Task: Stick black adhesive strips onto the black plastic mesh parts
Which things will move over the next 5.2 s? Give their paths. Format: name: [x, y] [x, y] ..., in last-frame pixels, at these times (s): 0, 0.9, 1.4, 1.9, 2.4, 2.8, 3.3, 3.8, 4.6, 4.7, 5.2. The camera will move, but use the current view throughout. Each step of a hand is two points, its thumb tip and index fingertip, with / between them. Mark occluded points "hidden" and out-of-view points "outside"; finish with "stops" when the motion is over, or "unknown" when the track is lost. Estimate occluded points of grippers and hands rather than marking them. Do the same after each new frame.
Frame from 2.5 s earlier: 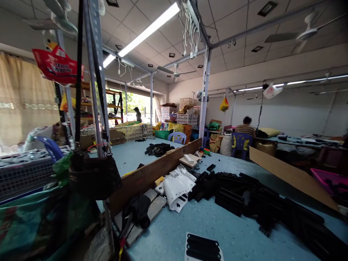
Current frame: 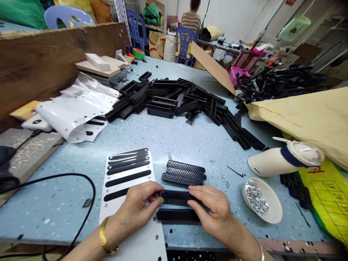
left hand: [161, 197]/[166, 195] [160, 197]/[166, 195] [161, 197]/[169, 191] [161, 200]/[170, 192] [162, 198]/[169, 200] [161, 198]/[171, 192] [163, 196]/[171, 191] [163, 197]/[170, 189] [167, 196]/[175, 189] [168, 196]/[176, 188] [169, 197]/[179, 192]
right hand: [193, 200]/[186, 193] [191, 199]/[185, 195] [191, 199]/[185, 195] [191, 199]/[185, 195] [191, 199]/[185, 196] [190, 199]/[186, 194] [194, 199]/[189, 192] [211, 202]/[209, 193] [199, 202]/[200, 192] [198, 200]/[200, 194] [198, 196]/[200, 196]

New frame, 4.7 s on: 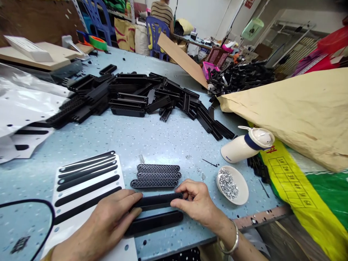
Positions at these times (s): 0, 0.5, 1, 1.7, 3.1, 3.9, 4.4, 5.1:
white backing sheet with black strips: [91, 210] [91, 210] [91, 210] [91, 210] [91, 210] [96, 238] outside outside
left hand: [137, 208]/[147, 196] [137, 209]/[149, 200] [137, 209]/[149, 199] [137, 209]/[148, 206] [136, 212]/[146, 209] unknown
right hand: [172, 203]/[175, 196] [172, 199]/[175, 198] [173, 195]/[176, 201] [163, 200]/[167, 200] [160, 197]/[175, 203] outside outside outside

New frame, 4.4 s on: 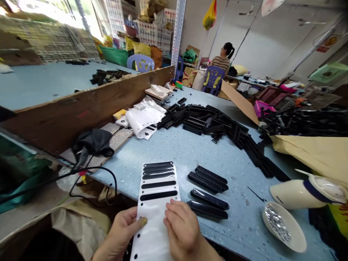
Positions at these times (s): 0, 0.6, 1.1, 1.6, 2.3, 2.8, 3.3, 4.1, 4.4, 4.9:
white backing sheet with black strips: [157, 214] [146, 239] [151, 244] [156, 231] [164, 205] [174, 186] stops
black adhesive strip: [210, 198] [210, 198] [210, 198] [210, 198] [210, 198] [210, 198] [210, 198] [204, 193] [207, 195] [207, 195]
black adhesive strip: [158, 165] [158, 165] [162, 210] [165, 197] [242, 203] [217, 223] [215, 215] [221, 197] [231, 192] [221, 183]
black plastic mesh part: [209, 201] [209, 201] [209, 201] [209, 201] [209, 201] [209, 201] [209, 201] [204, 195] [207, 196] [207, 196]
black plastic part covered with a strip: [207, 210] [207, 210] [207, 210] [207, 210] [207, 210] [207, 210] [207, 210] [209, 203] stops
left hand: [150, 219]/[155, 209] [141, 212]/[146, 211] [155, 213]/[161, 212] [158, 204]/[161, 207] [156, 176]/[154, 171] [217, 213]/[210, 217] [208, 209]/[202, 211] [192, 199]/[194, 185] [190, 186]/[193, 175] [197, 177]/[198, 176]
right hand: [170, 219]/[161, 214] [149, 244]/[142, 241] [158, 214]/[154, 206] [165, 213]/[158, 206] [244, 192]/[239, 188] [213, 221]/[210, 215] [224, 227]/[221, 216] [225, 203]/[223, 196] [234, 199]/[232, 194] [227, 188]/[224, 185]

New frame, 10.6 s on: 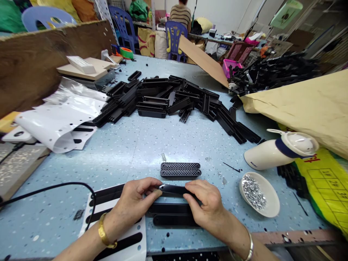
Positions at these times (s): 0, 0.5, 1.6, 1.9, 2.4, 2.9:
left hand: [160, 190]/[164, 188] [160, 192]/[166, 193] [160, 191]/[166, 194] [161, 192]/[166, 193] [169, 194]/[172, 185] [172, 194]/[173, 189]
right hand: [188, 192]/[182, 192] [187, 192]/[182, 189] [190, 195]/[185, 187] [206, 188]/[200, 182] [199, 193]/[197, 185] [185, 188]/[187, 189]

